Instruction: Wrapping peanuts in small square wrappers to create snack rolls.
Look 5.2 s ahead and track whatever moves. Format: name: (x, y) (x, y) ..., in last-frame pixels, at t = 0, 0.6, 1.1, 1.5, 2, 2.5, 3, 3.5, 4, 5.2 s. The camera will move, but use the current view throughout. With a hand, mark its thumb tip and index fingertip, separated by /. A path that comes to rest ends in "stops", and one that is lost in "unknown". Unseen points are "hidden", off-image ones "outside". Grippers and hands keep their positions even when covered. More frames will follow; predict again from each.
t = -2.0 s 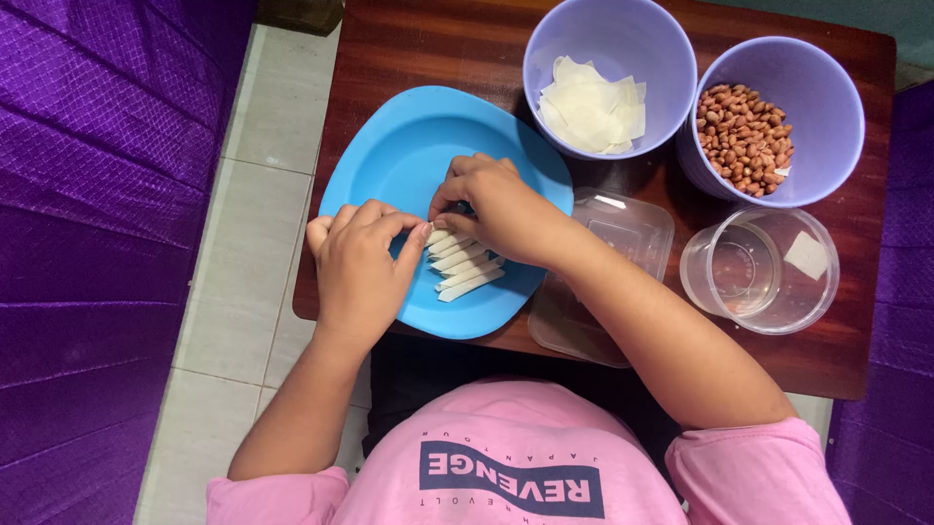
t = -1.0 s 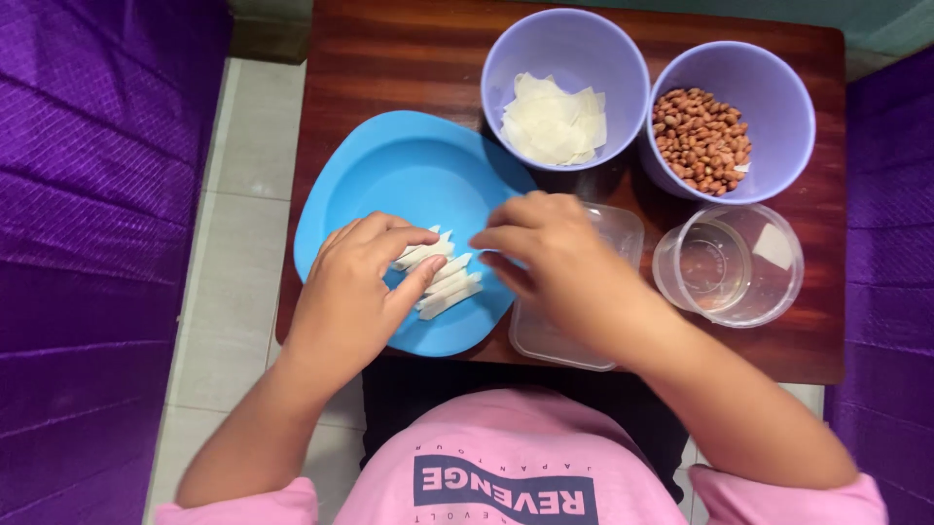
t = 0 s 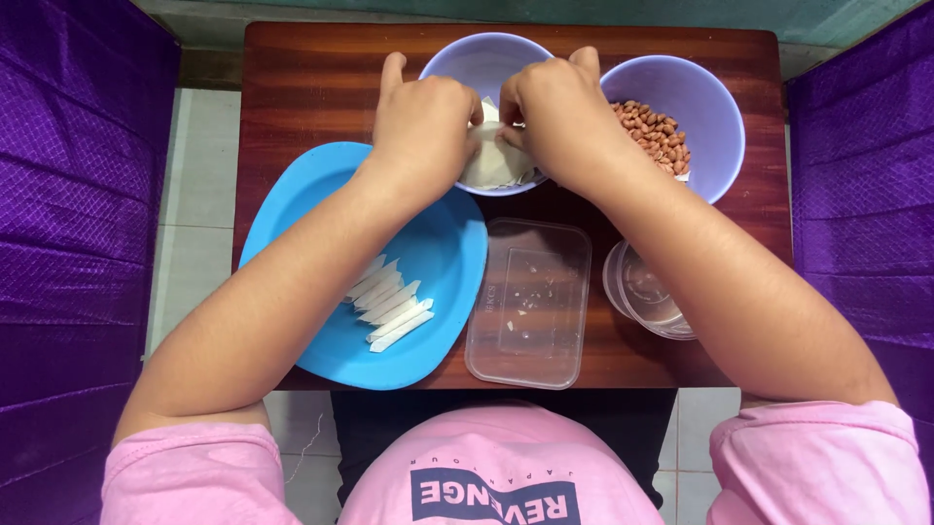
small white wrapper: (493, 137) (524, 305) (531, 317) stops
left hand: (472, 141)/(470, 128) (510, 294)/(527, 287) (514, 336)/(522, 315) (528, 355)/(528, 307) (531, 360)/(522, 308) (564, 311)/(570, 281) (598, 94)/(592, 104) (597, 101)/(593, 103) (667, 183)/(640, 197) (527, 320)/(526, 305)
right hand: (508, 139)/(512, 127) (562, 298)/(552, 284) (527, 367)/(535, 348) (555, 350)/(555, 330) (548, 349)/(543, 317) (630, 337)/(629, 311) (633, 133)/(626, 123) (631, 142)/(633, 135) (664, 193)/(673, 170) (544, 347)/(542, 334)

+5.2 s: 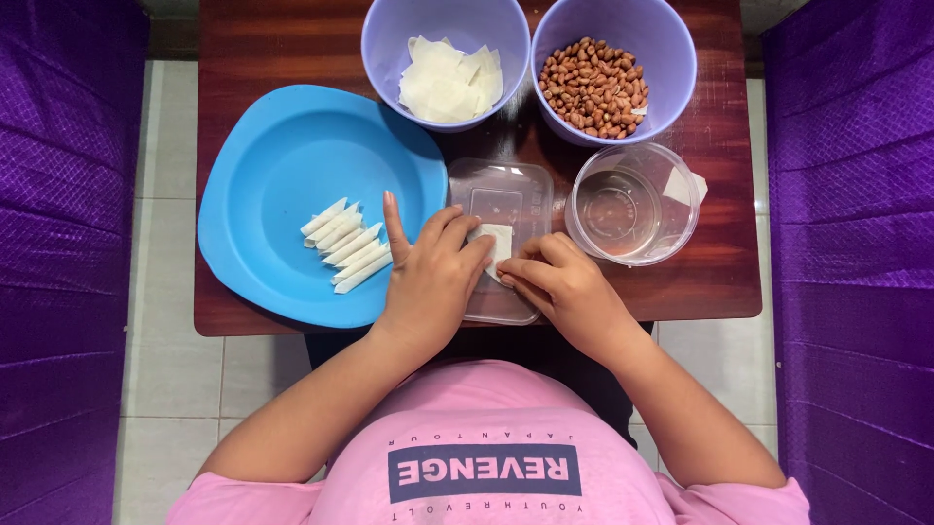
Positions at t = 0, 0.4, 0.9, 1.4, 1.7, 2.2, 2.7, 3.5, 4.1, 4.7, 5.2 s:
left hand: (490, 255)/(489, 240) (493, 264)/(493, 257) (504, 283)/(493, 261) (499, 275)/(493, 264) (499, 273)/(491, 265) (500, 271)/(492, 263) (500, 273)/(492, 265) (492, 273)/(493, 265) (493, 265)/(498, 247) (492, 278)/(503, 247) (496, 282)/(502, 246)

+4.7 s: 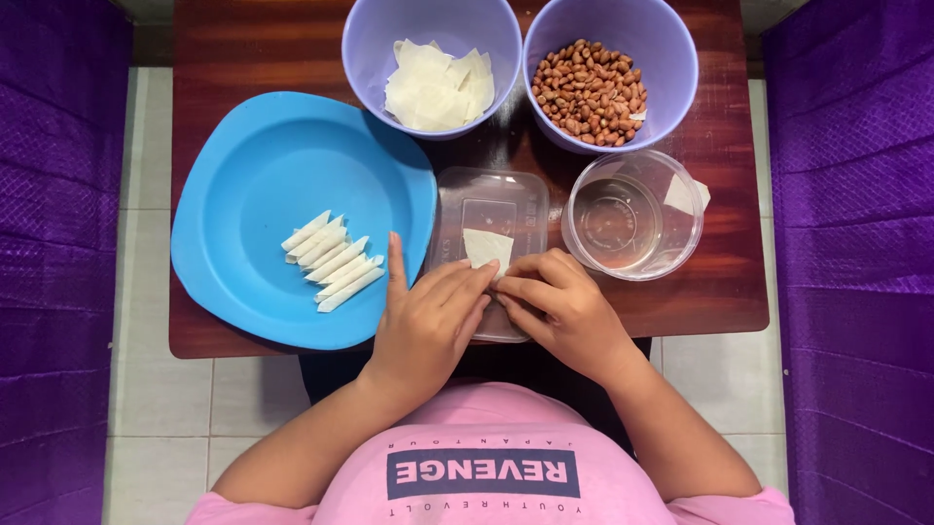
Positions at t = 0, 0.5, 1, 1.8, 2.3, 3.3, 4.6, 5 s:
left hand: (485, 295)/(497, 263) (490, 299)/(495, 262) (496, 291)/(492, 280) (492, 291)/(488, 283) (492, 295)/(492, 267) (489, 288)/(487, 282) (489, 297)/(481, 291) (487, 302)/(475, 294)

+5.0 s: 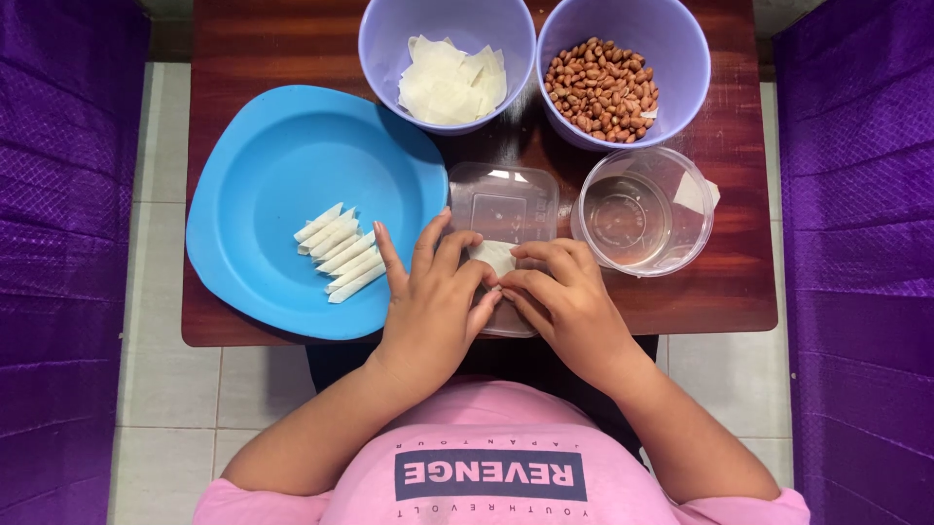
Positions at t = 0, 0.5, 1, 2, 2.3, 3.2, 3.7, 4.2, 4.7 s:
left hand: (495, 296)/(484, 287) (492, 290)/(483, 281) (491, 280)/(481, 277) (491, 283)/(484, 274) (489, 281)/(484, 276) (490, 282)/(484, 277) (491, 289)/(486, 256) (492, 286)/(486, 261) (499, 283)/(496, 274)
right hand: (508, 290)/(505, 281) (500, 280)/(502, 278) (502, 282)/(499, 273) (499, 280)/(501, 276) (498, 288)/(493, 270) (500, 279)/(492, 267) (499, 282)/(500, 274) stops

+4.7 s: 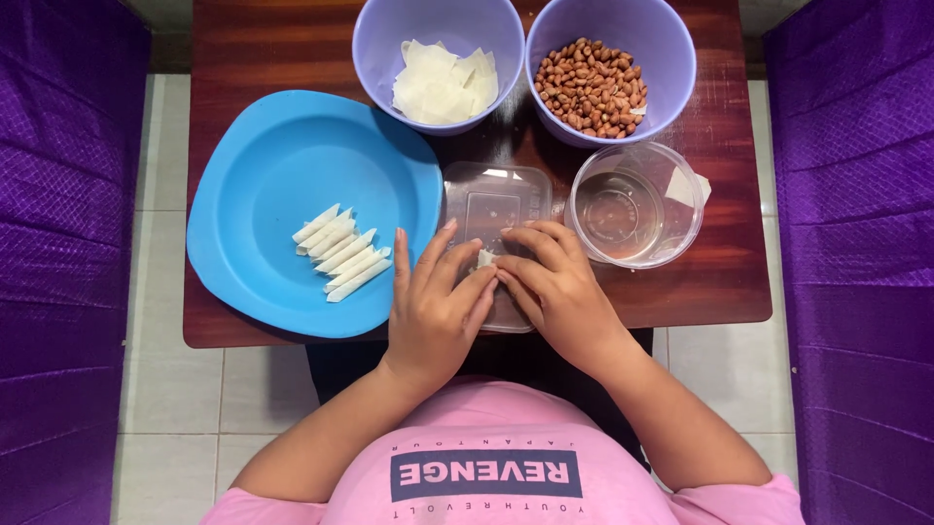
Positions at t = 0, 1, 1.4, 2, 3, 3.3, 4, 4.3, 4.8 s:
small white wrapper: (487, 260) (497, 264) (499, 265) (484, 261) (486, 261) (490, 262) (501, 286) (501, 282) (504, 278)
left hand: (495, 278)/(492, 270) (490, 276)/(490, 274) (488, 278)/(490, 276) (489, 282)/(487, 270) (487, 279)/(489, 271) (488, 278)/(491, 268) (500, 298)/(496, 288) (500, 290)/(494, 284) (497, 284)/(496, 276)
right hand: (498, 272)/(496, 266) (607, 264)/(628, 266) (590, 289)/(576, 260) (520, 273)/(489, 259) (524, 278)/(492, 257) (508, 282)/(500, 260) (515, 296)/(515, 287) (507, 296)/(510, 284) (506, 289)/(508, 268)

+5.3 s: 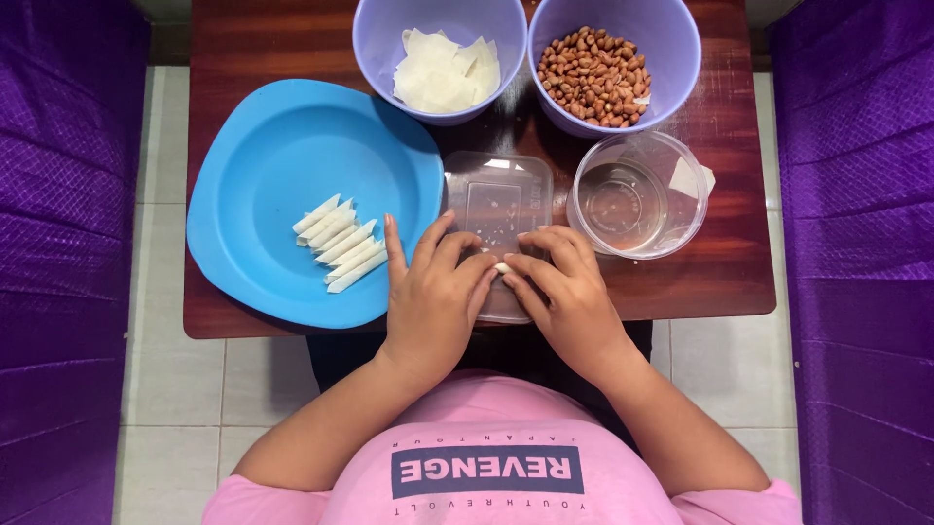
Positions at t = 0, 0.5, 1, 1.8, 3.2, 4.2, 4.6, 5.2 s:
small white wrapper: (502, 268) (510, 274) (508, 326) (475, 364) (400, 263) (312, 209) stops
left hand: (494, 269)/(490, 261) (509, 280)/(511, 267) (510, 331)/(514, 321) (476, 388)/(478, 352) (396, 268)/(394, 249) (300, 218)/(303, 211) (309, 219)/(305, 212) (299, 216)/(305, 211)
right hand: (507, 275)/(508, 258) (512, 280)/(513, 270) (510, 353)/(520, 302) (487, 377)/(484, 359) (407, 268)/(404, 252) (316, 210)/(312, 203) (321, 211)/(317, 208) (322, 198)/(318, 201)

